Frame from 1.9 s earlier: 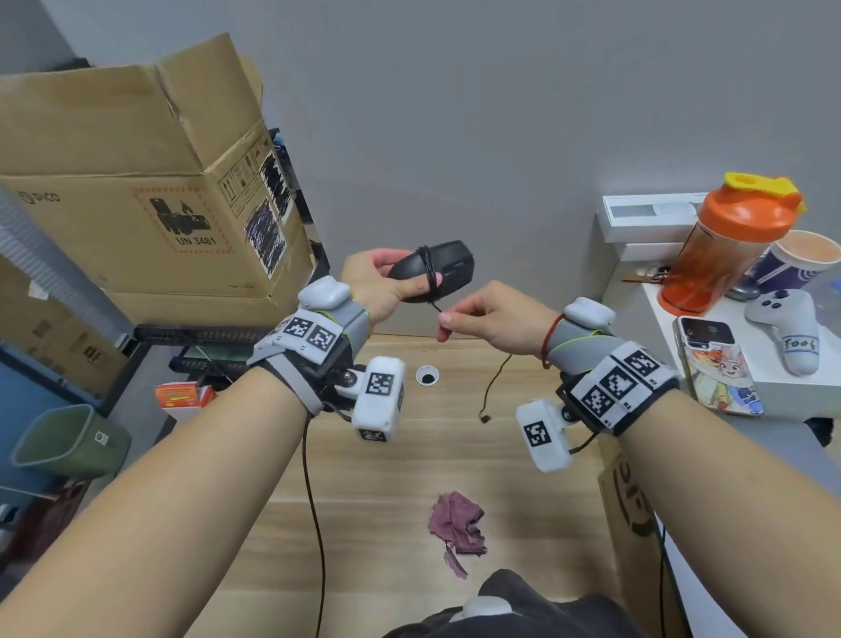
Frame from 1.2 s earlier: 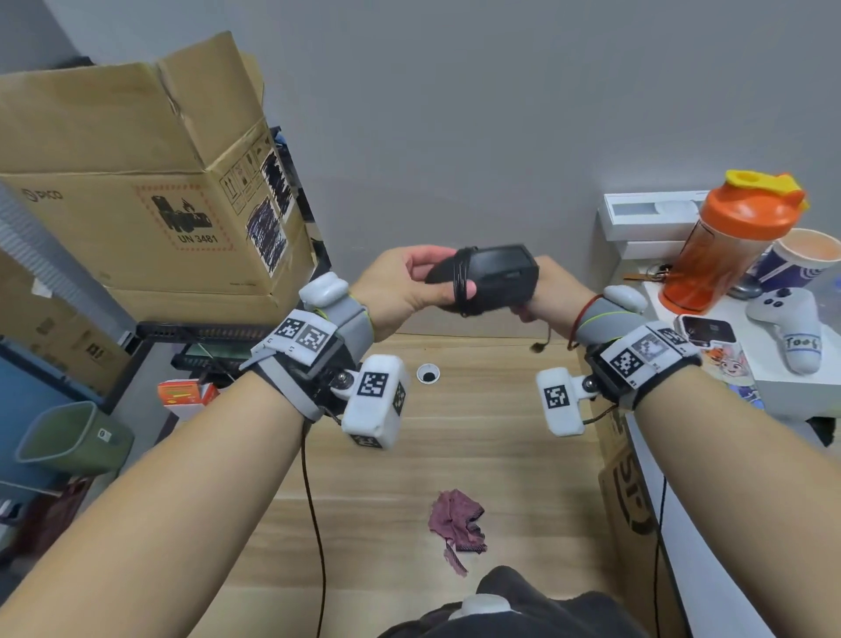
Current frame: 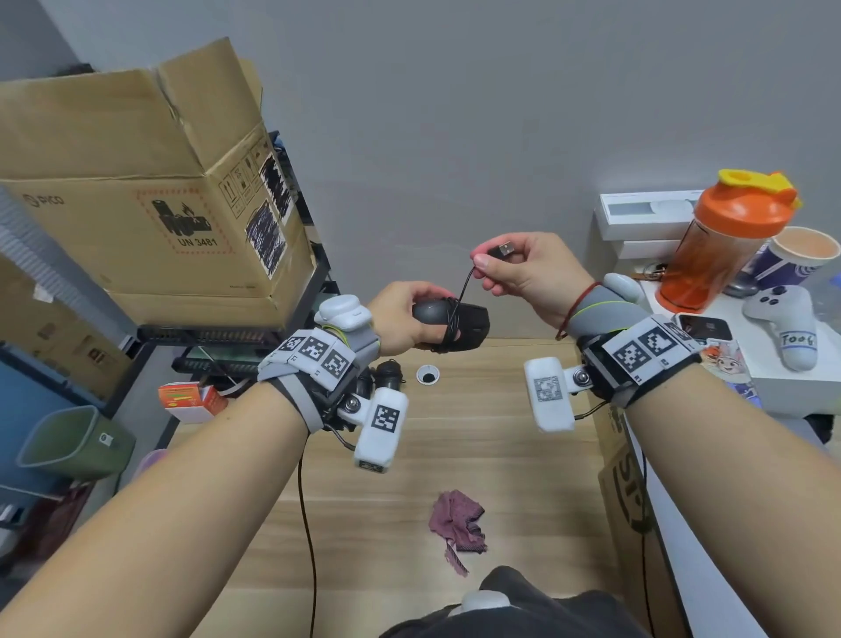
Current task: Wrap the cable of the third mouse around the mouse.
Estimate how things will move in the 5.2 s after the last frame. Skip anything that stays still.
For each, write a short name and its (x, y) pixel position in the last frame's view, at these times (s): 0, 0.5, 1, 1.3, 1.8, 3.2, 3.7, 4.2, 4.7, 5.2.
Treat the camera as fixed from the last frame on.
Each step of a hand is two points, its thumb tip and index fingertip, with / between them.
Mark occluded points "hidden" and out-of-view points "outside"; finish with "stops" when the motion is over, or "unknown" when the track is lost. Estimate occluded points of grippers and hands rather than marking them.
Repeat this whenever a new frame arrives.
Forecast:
black wired mouse: (452, 325) (472, 312) (453, 318) (428, 306) (427, 297) (465, 332) (436, 325) (420, 412) (411, 469) (403, 464)
purple cloth: (457, 524) (457, 524) (457, 524) (457, 524) (457, 524) (457, 524) (457, 524) (457, 524) (444, 502) (421, 458)
left hand: (450, 338)/(455, 303) (459, 314)/(465, 290) (449, 313)/(450, 300) (432, 296)/(425, 285) (423, 294)/(418, 277) (457, 340)/(471, 313) (431, 289)/(454, 310) (407, 388)/(417, 400) (397, 449)/(400, 455) (392, 444)/(392, 461)
right hand: (475, 262)/(475, 259) (479, 262)/(483, 276) (481, 236)/(483, 238) (446, 286)/(443, 304) (431, 293)/(438, 322) (474, 272)/(471, 293) (444, 305)/(448, 314) (455, 408)/(457, 425) (445, 541)/(449, 528) (418, 460)/(421, 454)

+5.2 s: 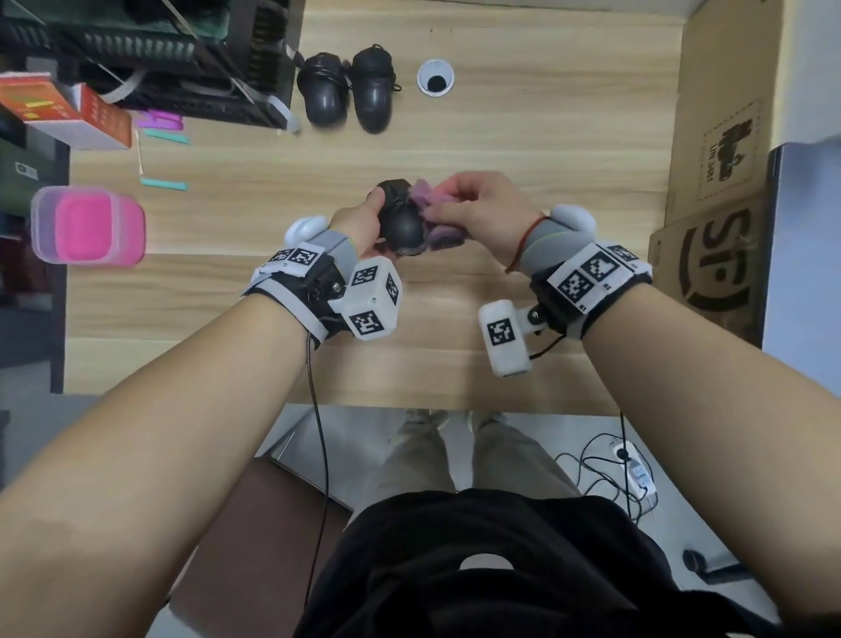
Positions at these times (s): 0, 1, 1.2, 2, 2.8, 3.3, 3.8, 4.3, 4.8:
black wired mouse: (401, 218) (397, 196) (415, 204) (423, 206) (416, 222) (411, 166) (418, 138) (415, 83) (420, 81)
purple cloth: (436, 217) (438, 203) (452, 193) (455, 181) (438, 179) (444, 227) (466, 246) stops
left hand: (384, 189)/(385, 214) (383, 184)/(393, 195) (391, 173)/(399, 189) (420, 166)/(430, 180) (398, 169)/(413, 189) (381, 140)/(405, 157) (396, 100)/(406, 121) (399, 84)/(402, 58) (407, 88)/(401, 49)
right hand: (424, 216)/(430, 208) (423, 226)/(431, 216) (435, 203)/(441, 196) (442, 204)/(447, 198) (427, 212)/(430, 209) (441, 200)/(446, 185) (431, 134)/(445, 138) (413, 88)/(427, 86) (413, 86)/(432, 88)

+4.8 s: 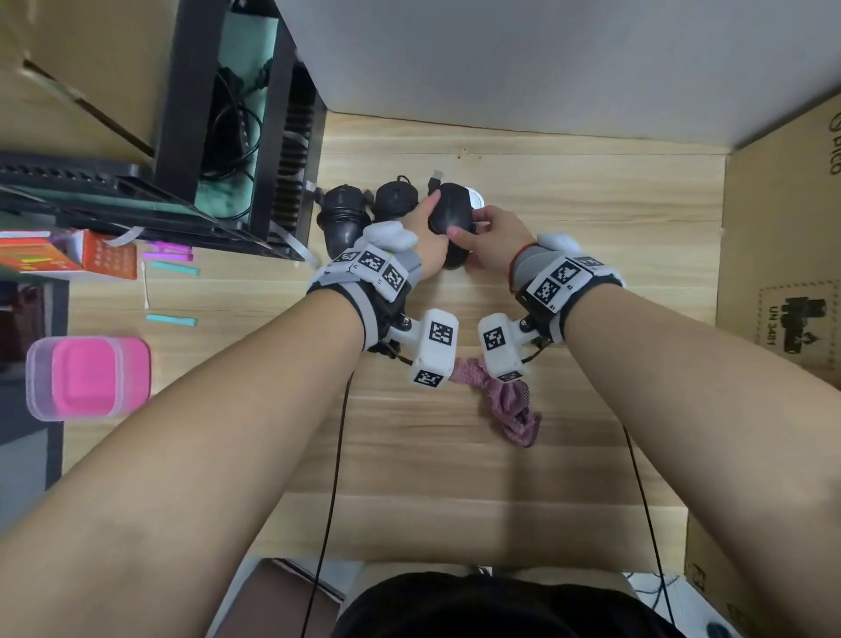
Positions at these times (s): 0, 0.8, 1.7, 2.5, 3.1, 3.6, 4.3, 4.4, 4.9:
purple cloth: (506, 400) (506, 400) (506, 400) (457, 391) (430, 379) (425, 375) (411, 381) stops
left hand: (440, 238)/(433, 191) (410, 238)/(411, 206) (447, 209)/(466, 211) (428, 390)/(437, 375) (390, 351)/(409, 399) (372, 357)/(392, 395) (391, 388)/(393, 410) (403, 387)/(395, 420) (398, 423)/(364, 365)
right hand: (445, 230)/(463, 222) (439, 227)/(458, 216) (499, 215)/(503, 221) (464, 403)/(461, 411) (452, 446)/(451, 432) (432, 399)/(429, 387) (454, 363)/(447, 388) (454, 360)/(457, 344) (444, 425)/(443, 421)

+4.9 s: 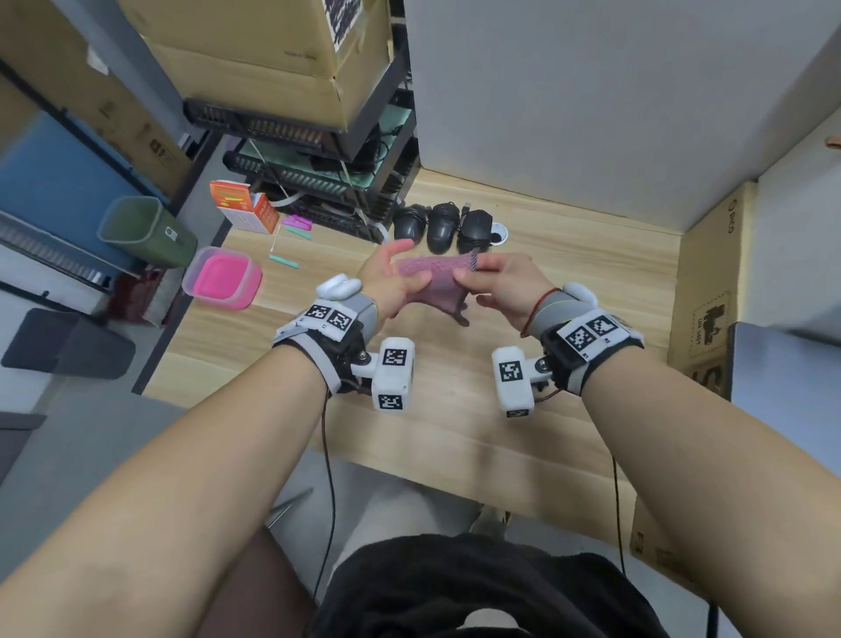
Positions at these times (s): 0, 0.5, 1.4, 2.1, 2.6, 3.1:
purple cloth: (439, 281) (384, 234) (287, 212) (289, 229) (277, 268) (279, 294)
left hand: (428, 280)/(415, 251) (389, 246)/(382, 218) (303, 204)/(319, 209) (292, 249)/(277, 237) (279, 273)/(281, 257) (269, 292)/(278, 272)
right hand: (455, 276)/(455, 272) (413, 221)/(413, 224) (322, 205)/(309, 198) (327, 226)/(328, 223) (305, 275)/(304, 259) (307, 301)/(328, 290)

